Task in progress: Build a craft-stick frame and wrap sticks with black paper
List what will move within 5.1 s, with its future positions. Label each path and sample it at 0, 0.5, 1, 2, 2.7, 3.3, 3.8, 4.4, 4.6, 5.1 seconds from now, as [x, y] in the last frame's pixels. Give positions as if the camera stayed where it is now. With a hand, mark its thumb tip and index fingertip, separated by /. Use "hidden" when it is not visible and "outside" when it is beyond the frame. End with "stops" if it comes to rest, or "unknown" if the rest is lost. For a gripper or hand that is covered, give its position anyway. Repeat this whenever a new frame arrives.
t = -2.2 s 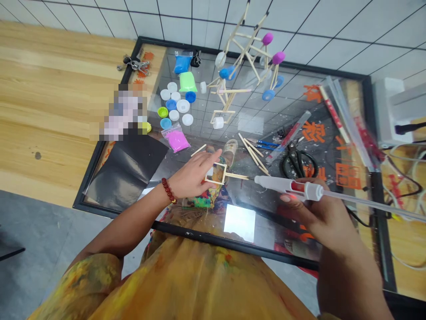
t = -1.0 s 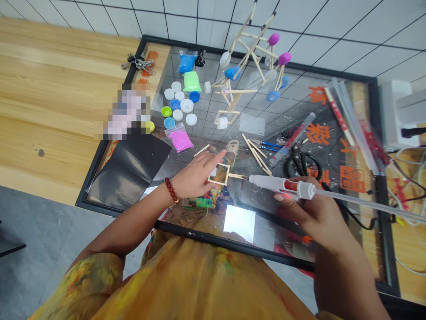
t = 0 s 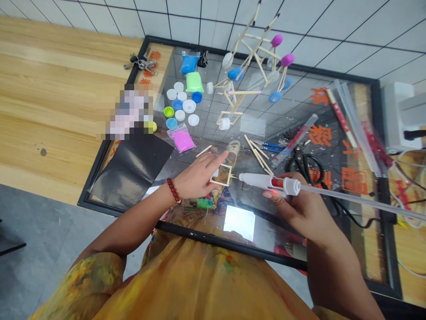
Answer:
white hot glue gun: [274, 183] [280, 185] [292, 189] [297, 190] [286, 187] [275, 185] [277, 186] [289, 189] [296, 190] [300, 192]
right hand: [267, 192]/[269, 193] [272, 194]/[275, 196] [283, 197]/[284, 197] [286, 199]/[287, 198] [277, 196]/[280, 196] [268, 194]/[268, 190] [270, 195]/[271, 192] [279, 196]/[282, 197] [286, 199]/[289, 200] [290, 201]/[293, 203]

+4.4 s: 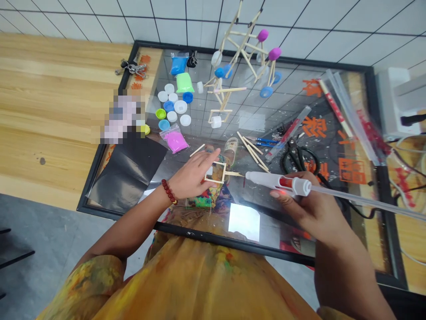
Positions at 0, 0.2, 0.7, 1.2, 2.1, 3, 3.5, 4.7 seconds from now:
white hot glue gun: [282, 183] [289, 184] [294, 185] [298, 186] [320, 193] [355, 168] [372, 156] [372, 156]
right hand: [273, 191]/[276, 192] [280, 194]/[283, 194] [284, 195]/[288, 197] [288, 194]/[292, 196] [298, 201]/[307, 187] unknown

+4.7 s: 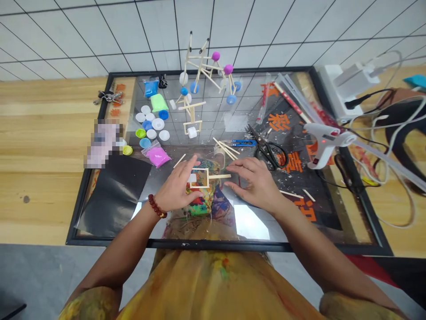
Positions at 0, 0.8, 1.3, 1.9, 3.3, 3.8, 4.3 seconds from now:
craft-stick frame with handle and white cap: [202, 178] [202, 178] [201, 178] [201, 178] [201, 181] [200, 182] [200, 187]
left hand: [204, 194]/[199, 155] [203, 192]/[199, 155] [203, 190]/[200, 155] [203, 189]/[200, 154] [201, 190]/[194, 152] [199, 187]/[192, 150] [201, 191]/[194, 155]

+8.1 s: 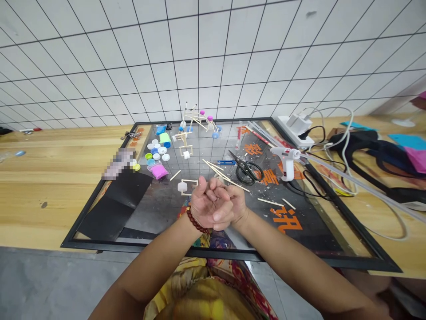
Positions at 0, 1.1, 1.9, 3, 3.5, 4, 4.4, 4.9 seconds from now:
left hand: [206, 177]/[234, 192] [197, 200]/[197, 169] [196, 196]/[195, 166] stops

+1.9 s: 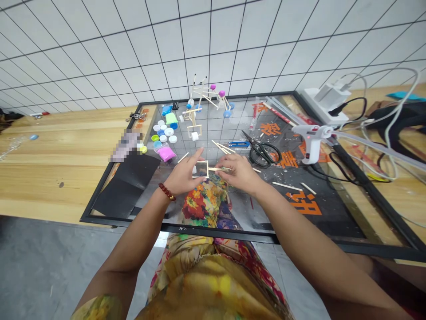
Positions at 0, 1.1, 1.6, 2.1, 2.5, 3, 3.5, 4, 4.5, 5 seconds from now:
left hand: [205, 178]/[204, 147] [205, 177]/[205, 145] [203, 177]/[203, 144] [204, 177]/[204, 145] [204, 178]/[203, 145] [204, 179]/[203, 146] [205, 179]/[203, 146] [205, 179]/[204, 147] [202, 167]/[193, 137] [186, 153]/[180, 136]
right hand: [217, 172]/[215, 171] [216, 170]/[213, 170] [216, 168]/[214, 168] [217, 169]/[213, 169] [217, 169]/[213, 169] [217, 171]/[213, 170] [217, 172]/[214, 170] [217, 171]/[215, 172] [229, 153]/[227, 149] [232, 149]/[229, 147]

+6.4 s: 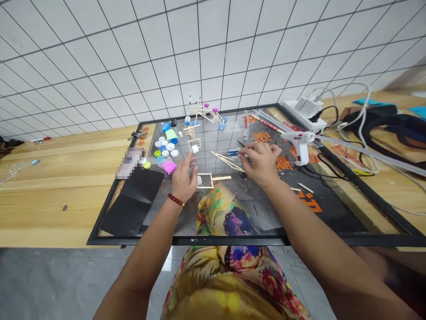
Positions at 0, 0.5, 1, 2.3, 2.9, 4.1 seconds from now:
left hand: [195, 169]/[192, 152] [186, 168]/[184, 152] [190, 169]/[187, 154] [167, 159]/[154, 146] [183, 175]/[187, 170] [185, 141]/[173, 125]
right hand: [239, 156]/[238, 156] [228, 167]/[226, 167] [228, 170]/[224, 170] [248, 155]/[248, 155] [249, 153]/[249, 153] [196, 132]/[205, 127]

